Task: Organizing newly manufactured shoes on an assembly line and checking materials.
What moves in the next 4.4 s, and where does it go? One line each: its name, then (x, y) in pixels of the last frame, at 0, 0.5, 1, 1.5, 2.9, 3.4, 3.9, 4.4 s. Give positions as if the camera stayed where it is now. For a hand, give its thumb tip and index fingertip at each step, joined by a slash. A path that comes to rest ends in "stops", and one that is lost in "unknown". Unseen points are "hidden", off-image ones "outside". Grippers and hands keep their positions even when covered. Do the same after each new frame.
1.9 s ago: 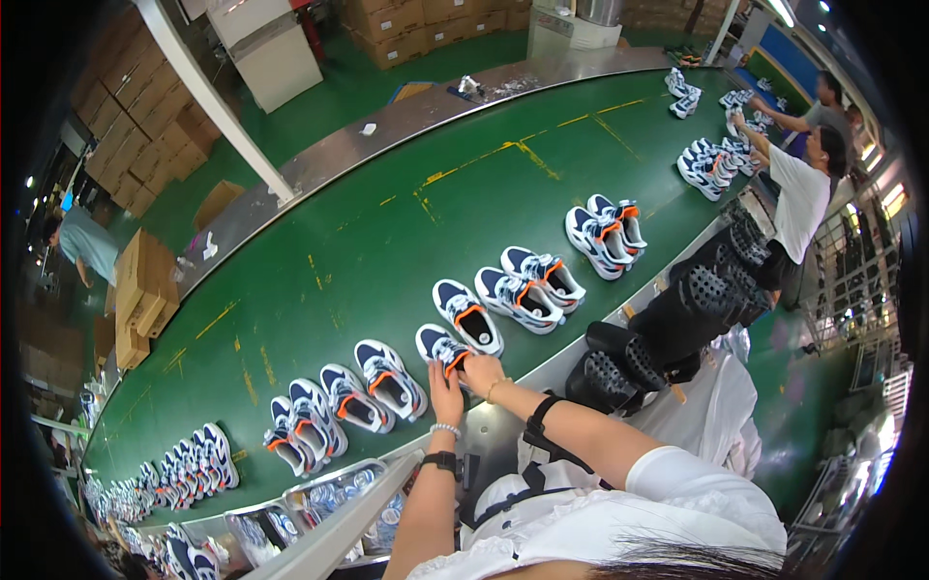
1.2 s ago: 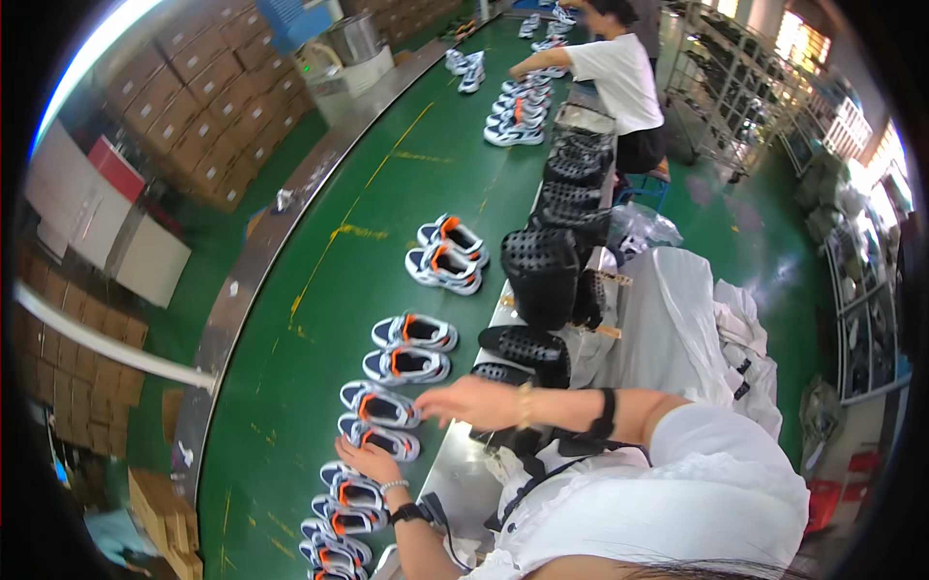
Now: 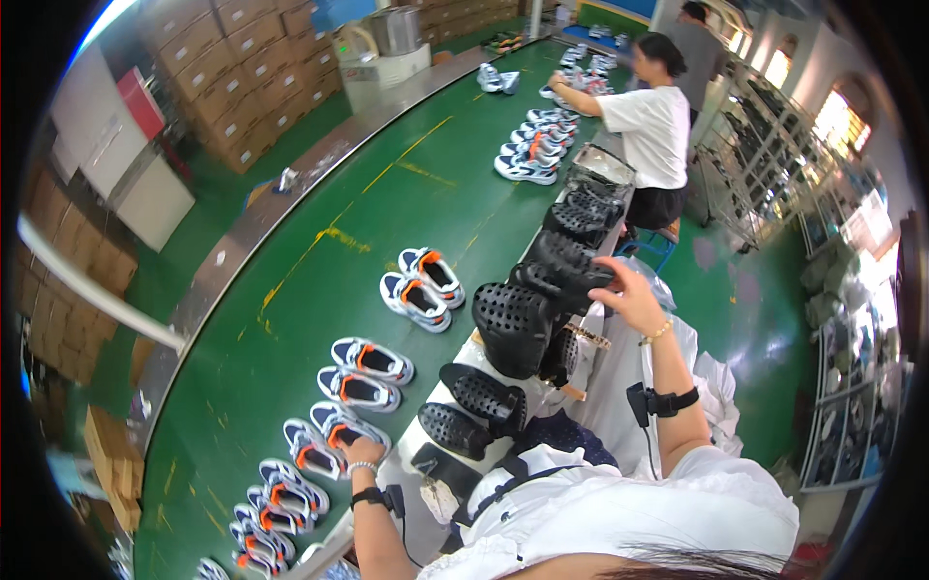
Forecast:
white and navy sneaker with orange trim: (348, 426) (356, 419) (348, 421) (347, 420) (322, 423) (318, 430) stops
black perforated insole: (572, 260) (401, 418) hidden hidden hidden hidden hidden hidden
black perforated insole: (511, 309) (511, 309) (511, 309) (511, 309) (511, 309) (534, 272) (531, 275) (531, 257)
left hand: (376, 448)/(365, 450) (386, 441)/(376, 440) (377, 461)/(367, 450) (374, 463)/(364, 455) (351, 426)/(334, 411) (399, 395)/(392, 383) (401, 405)/(377, 393) (412, 412)/(397, 412)
right hand: (588, 297)/(591, 265) (413, 431)/(424, 405) (354, 436)/(356, 435) (347, 431)/(352, 431) (545, 311)/(540, 304) (556, 276)/(568, 260) (547, 301)/(570, 273) (550, 280)/(570, 247)

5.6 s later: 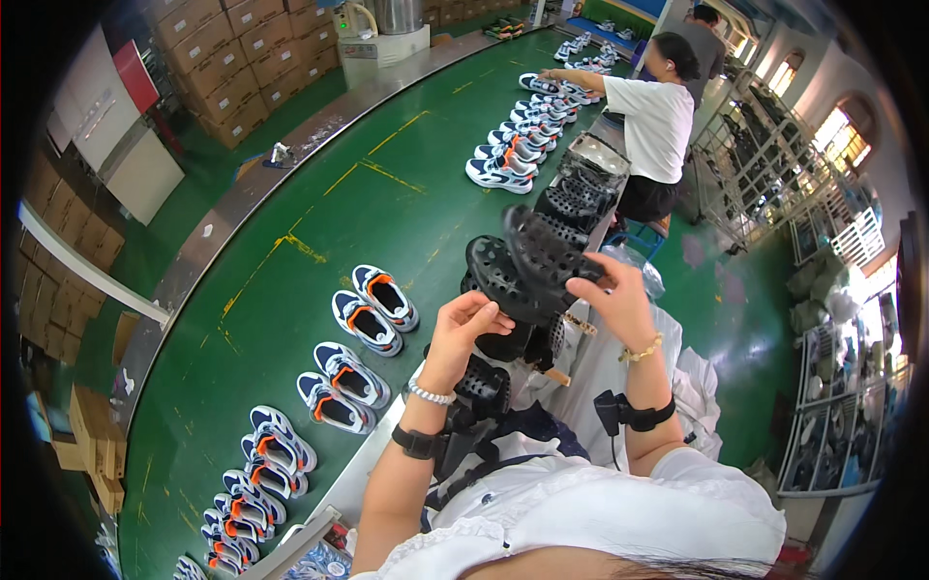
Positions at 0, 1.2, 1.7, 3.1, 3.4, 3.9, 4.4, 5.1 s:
white and navy sneaker with orange trim: (353, 374) (353, 374) (353, 374) (353, 374) (353, 374) (349, 383) (343, 385) (334, 387)
black perforated insole: (552, 249) (357, 423) hidden hidden hidden hidden hidden hidden
black perforated insole: (509, 278) (442, 311) stops
black perforated insole: hidden hidden hidden (563, 240) (563, 243) (568, 240) (456, 283) hidden
left hand: (492, 306)/(501, 311) (319, 402)/(315, 405) (324, 402)/(320, 400) (345, 401)/(342, 395) (345, 400)/(333, 386) (376, 409)/(356, 399) (378, 404)/(369, 402) (372, 430)/(361, 414)
right hand: (564, 290)/(577, 263) (363, 428)/(376, 412) (338, 407)/(348, 402) (592, 257)/(594, 233) (592, 262)/(591, 237) (591, 262)/(595, 236) (487, 318)/(489, 274) (354, 401)/(358, 397)

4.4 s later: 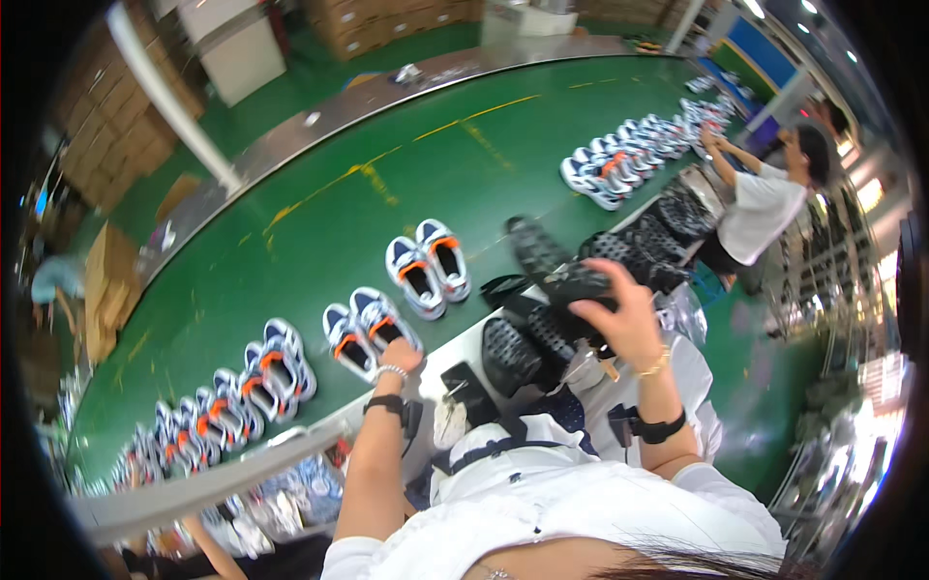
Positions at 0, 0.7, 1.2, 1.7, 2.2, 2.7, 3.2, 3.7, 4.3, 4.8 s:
white and navy sneaker with orange trim: (350, 342) (350, 342) (350, 342) (349, 350) (343, 353) (331, 342) stops
white and navy sneaker with orange trim: (385, 323) (377, 323) (376, 320) (378, 331) (375, 328) (376, 329) (368, 313) (356, 324) stops
white and navy sneaker with orange trim: (415, 277) (415, 277) (415, 277) (415, 277) (415, 277) (415, 277) (415, 277) (415, 277) (398, 291) (405, 310)
black perforated insole: (504, 287) (504, 287) (504, 287) (504, 287) (504, 287) (504, 290) (441, 288) (463, 330) (505, 313) (487, 295)
left hand: (411, 353)/(402, 349) (396, 377)/(392, 358) (395, 377)/(391, 358) (389, 397)/(382, 384) (387, 396)/(361, 377) (408, 370)/(389, 349) (390, 333)/(373, 318) (437, 324)/(441, 310) (418, 322)/(405, 304) (446, 336)/(435, 329)
right hand: (571, 309)/(586, 268) (389, 343)/(394, 340) (391, 335)/(394, 337) (418, 387)/(406, 365) (422, 326)/(423, 326) (474, 311)/(470, 298) (478, 278)/(455, 278) (482, 333)/(486, 300) (518, 326)/(524, 304) (504, 310)/(519, 294)

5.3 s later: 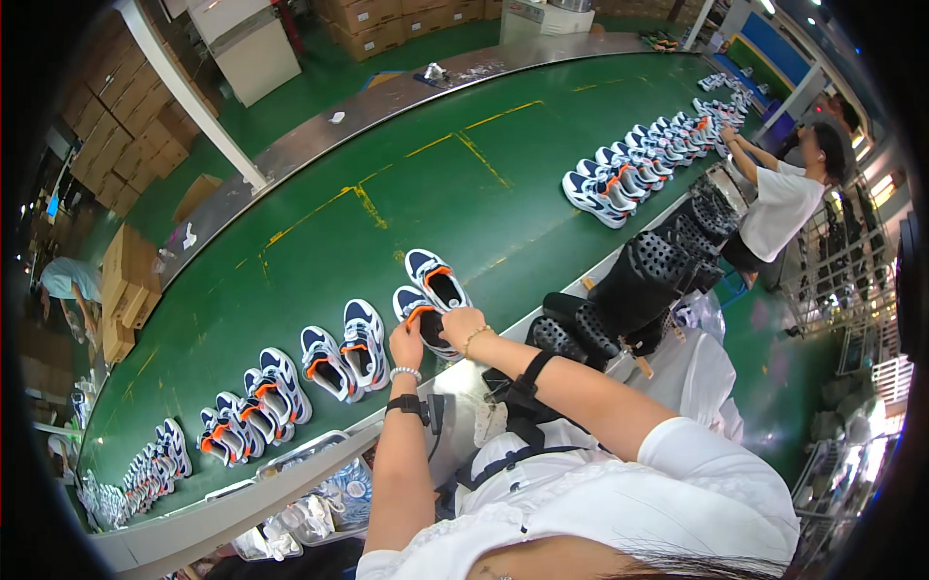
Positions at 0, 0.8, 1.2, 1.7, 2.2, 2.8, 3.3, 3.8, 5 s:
white and navy sneaker with orange trim: (424, 320) (393, 323) (408, 320) stops
white and navy sneaker with orange trim: (437, 281) (437, 281) (437, 281) (441, 287) (427, 317) (441, 313) (432, 307) (431, 308) (442, 306)
black perforated insole: hidden hidden (713, 246) (698, 256) (738, 239) (457, 331) hidden hidden hidden
left hand: (413, 319)/(408, 322) (414, 331)/(401, 316) (406, 319)/(390, 302) (444, 320)/(430, 305) (439, 337)/(430, 325) (456, 357)/(445, 343) (441, 365)/(443, 345) (440, 359)/(437, 343) (420, 348)/(411, 344)
right hand: (436, 338)/(448, 329) (428, 341)/(423, 336) (685, 266)/(684, 245) (706, 290)/(713, 265) (727, 272)/(739, 252) (469, 340)/(484, 327) (443, 322)/(445, 325) (435, 329)/(444, 323) (489, 187)/(484, 185)

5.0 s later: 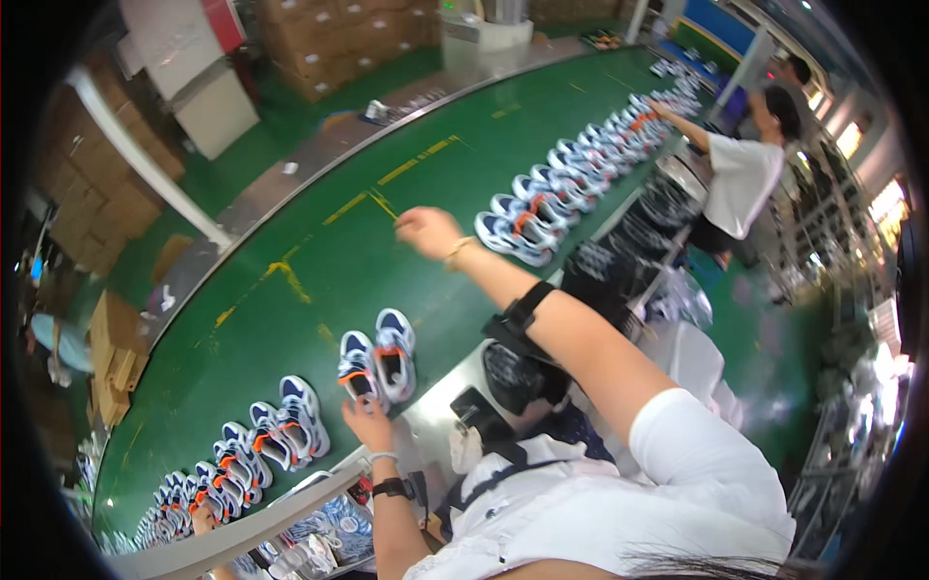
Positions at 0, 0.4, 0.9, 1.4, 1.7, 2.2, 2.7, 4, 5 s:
white and navy sneaker with orange trim: (360, 373) (369, 371) (333, 379) (342, 380) stops
white and navy sneaker with orange trim: (395, 355) (404, 356) (365, 369) stops
white and navy sneaker with orange trim: (511, 241) (518, 248) (501, 253) (434, 321) (416, 340) (422, 344) (426, 344) (398, 343) (398, 351)
white and navy sneaker with orange trim: (525, 222) (536, 226) (522, 231) (462, 300) (457, 316) (457, 316) (457, 316) (457, 316) (442, 326)
black perforated insole: (599, 276) (599, 276) (599, 276) (599, 276) (599, 276) (626, 261) (653, 206) hidden hidden
left hand: (378, 398)/(369, 395) (400, 373)/(380, 379) (348, 383)/(339, 390) (447, 370)/(422, 348) (452, 368)/(430, 343) (453, 368)/(441, 366) (450, 355)/(433, 350) (387, 355)/(388, 351) (453, 335)/(439, 344)
right hand: (412, 236)/(409, 233) (532, 242)/(538, 239) (502, 240)/(500, 242) (448, 316)/(450, 306) (506, 277)/(501, 259) (635, 278)/(650, 257) (658, 246)/(673, 230) (410, 360)/(408, 355) (661, 266)/(665, 244)

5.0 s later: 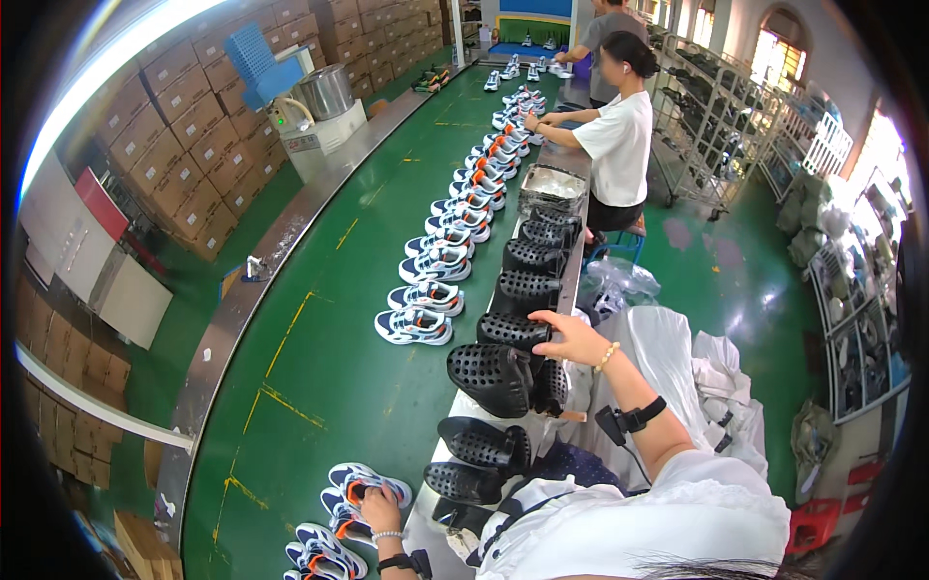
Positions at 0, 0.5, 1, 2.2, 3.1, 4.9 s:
white and navy sneaker with orange trim: (351, 515) (351, 515) (351, 515) (346, 530) (339, 533) outside
white and navy sneaker with orange trim: (369, 486) (372, 490) (360, 493) (342, 523) (341, 551) (341, 551)
black perforated insole: (514, 329) (541, 293) (393, 471) (370, 508) hidden hidden
left hand: (385, 487)/(379, 496) (415, 500)/(391, 501) (401, 502)/(385, 498) (388, 530)/(373, 524) (393, 546)/(374, 543) outside
right hand: (536, 351)/(532, 318) (555, 334)/(558, 295) (414, 488)/(414, 462) (386, 525)/(380, 512) (411, 536)/(412, 531) outside

